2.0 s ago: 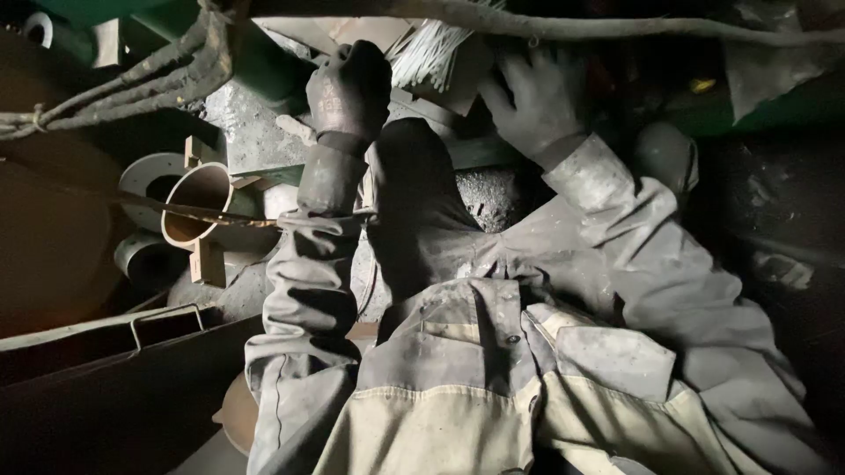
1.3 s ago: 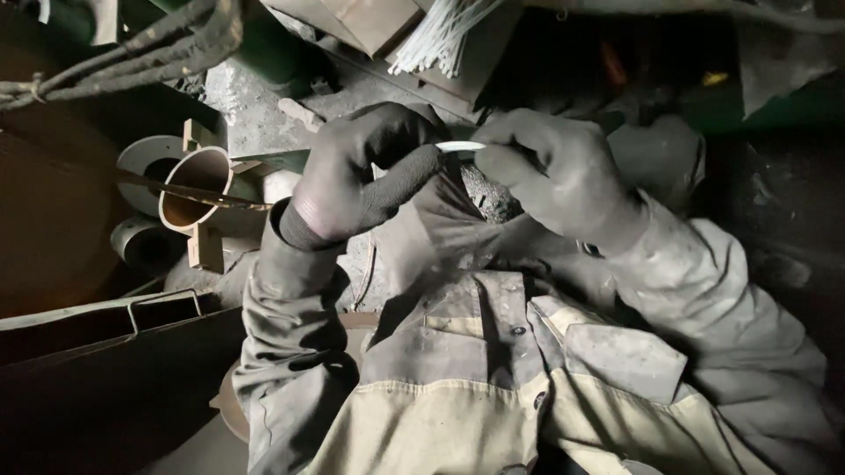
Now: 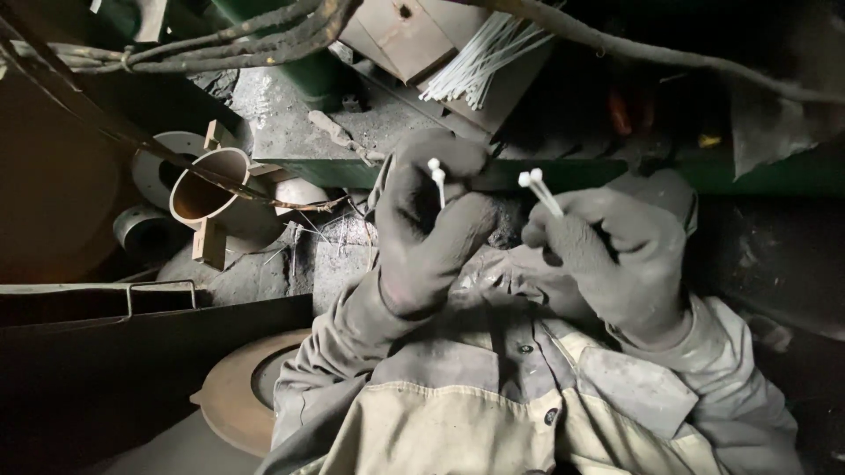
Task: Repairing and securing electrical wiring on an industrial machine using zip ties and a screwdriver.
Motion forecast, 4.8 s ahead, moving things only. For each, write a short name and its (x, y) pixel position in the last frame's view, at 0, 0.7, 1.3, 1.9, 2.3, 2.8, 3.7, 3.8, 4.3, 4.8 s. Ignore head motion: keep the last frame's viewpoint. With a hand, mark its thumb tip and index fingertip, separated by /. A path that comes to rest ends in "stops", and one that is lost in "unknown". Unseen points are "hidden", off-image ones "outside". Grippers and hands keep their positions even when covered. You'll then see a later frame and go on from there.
pair of white zip ties: (548, 201) (534, 219) (536, 214) (536, 204) (537, 201) (539, 204) (516, 215) (523, 221) (444, 202) outside
pair of white zip ties: (441, 195) (466, 189) (454, 205) (458, 188) (469, 174) (446, 180) (453, 193) (456, 197) (335, 282) outside
left hand: (480, 203)/(472, 158) (491, 201)/(511, 161) (495, 215)/(497, 197) (486, 182)/(500, 170) (479, 163)/(507, 153) (484, 168)/(490, 180) (477, 211)/(492, 185) (494, 196)/(500, 185) (330, 262)/(349, 195) outside
right hand: (559, 218)/(549, 226) (550, 241)/(540, 238) (554, 224)/(556, 211) (555, 232)/(554, 229) (555, 223)/(560, 216) (552, 215)/(563, 202) (541, 238)/(538, 245) (539, 240)/(541, 245) (465, 224)/(463, 207) outside

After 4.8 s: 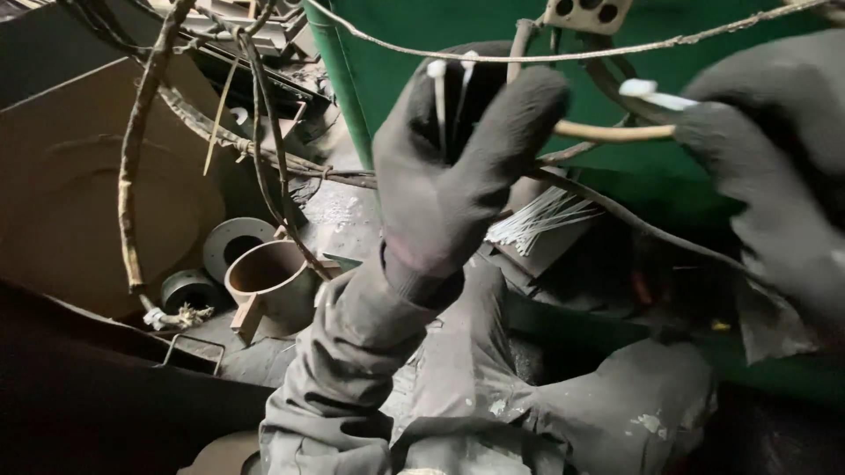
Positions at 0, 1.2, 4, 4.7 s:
pair of white zip ties: (671, 102) hidden (611, 107) (564, 99)
pair of white zip ties: (450, 112) (491, 145) (506, 123) (492, 133)
left hand: (525, 97)/(517, 77) (532, 135)/(551, 90) (521, 120)/(534, 86) (515, 135)/(521, 68)

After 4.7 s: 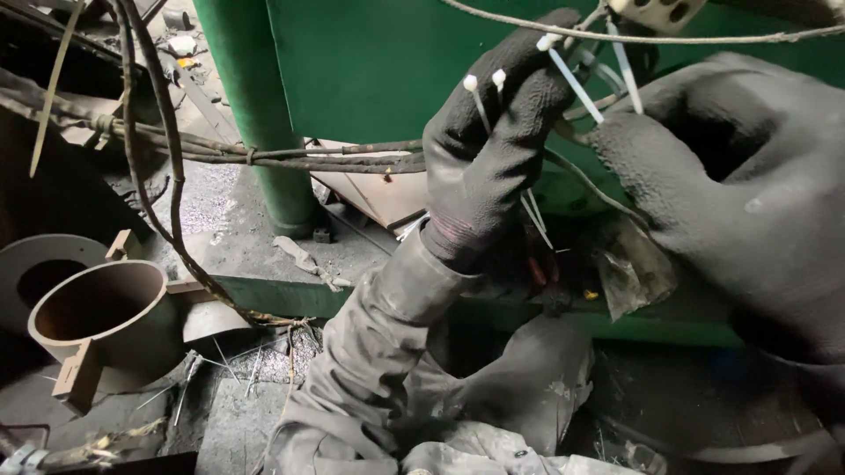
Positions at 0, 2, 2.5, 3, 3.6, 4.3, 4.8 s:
pair of white zip ties: (591, 95) (604, 88) (587, 95) (600, 79) (576, 76) (546, 41) (578, 132)
left hand: (519, 124)/(521, 60) (526, 149)/(511, 83) (528, 138)/(516, 65) (535, 141)/(514, 58) (532, 144)/(514, 77) (549, 157)/(514, 86) (536, 127)/(521, 77)

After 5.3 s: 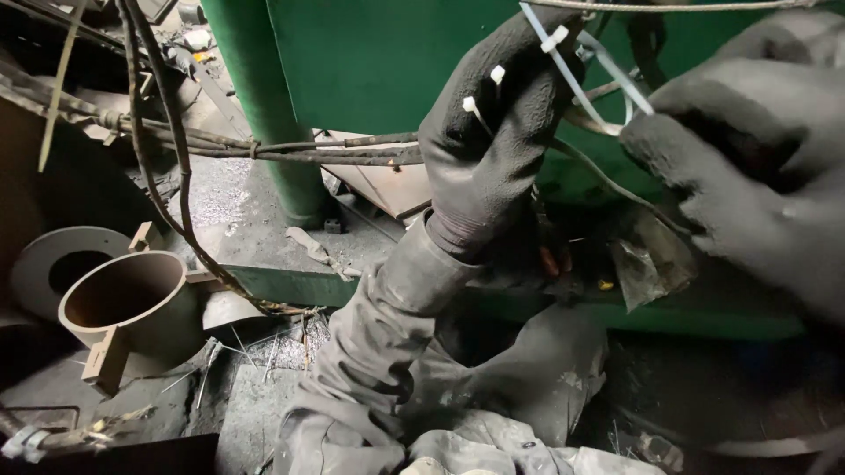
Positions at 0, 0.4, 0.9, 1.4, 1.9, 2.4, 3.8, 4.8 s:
pair of white zip ties: (597, 90) (583, 89) (573, 90) (581, 81) (572, 79) (575, 74) (552, 64) hidden
pair of white zip ties: (490, 116) (499, 111) (494, 109) (495, 106) (495, 109) (498, 108) (496, 111) (535, 102)
left hand: (531, 110)/(513, 57) (530, 111)/(520, 51) (522, 114)/(511, 63) (533, 101)/(517, 60) (525, 116)/(519, 59) (529, 116)/(517, 68) (550, 130)/(526, 62) (558, 139)/(553, 64)
right hand: (643, 137)/(640, 106) (615, 142)/(605, 134) (606, 141)/(593, 137) (613, 142)/(600, 122) (594, 114)/(583, 118) (600, 115)/(580, 122) (568, 108)/(560, 91) unknown

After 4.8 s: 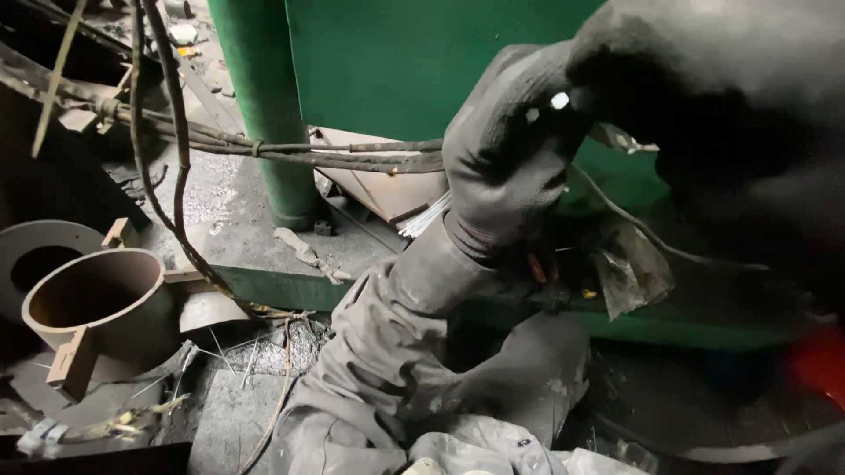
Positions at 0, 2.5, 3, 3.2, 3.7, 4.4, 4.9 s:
pair of white zip ties: (545, 111) hidden hidden hidden (534, 259) (577, 270) (582, 277)
left hand: (565, 148)/(566, 73) (478, 17)/(482, 16) (529, 52)/(529, 31) (501, 94)/(501, 68) (484, 231)/(494, 209) (552, 297)/(546, 247) (534, 290)/(539, 237)

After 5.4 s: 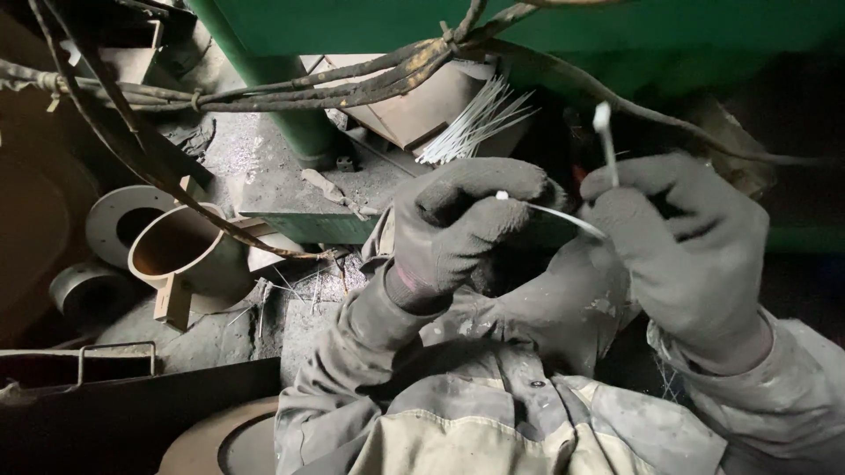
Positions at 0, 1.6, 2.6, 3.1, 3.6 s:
pair of white zip ties: (590, 202) (557, 212) (521, 67) outside outside
left hand: (510, 208)/(523, 189) (544, 219)/(545, 196) (413, 29)/outside outside (475, 40)/outside
right hand: (601, 205)/(595, 196) (568, 230)/(569, 207) unknown

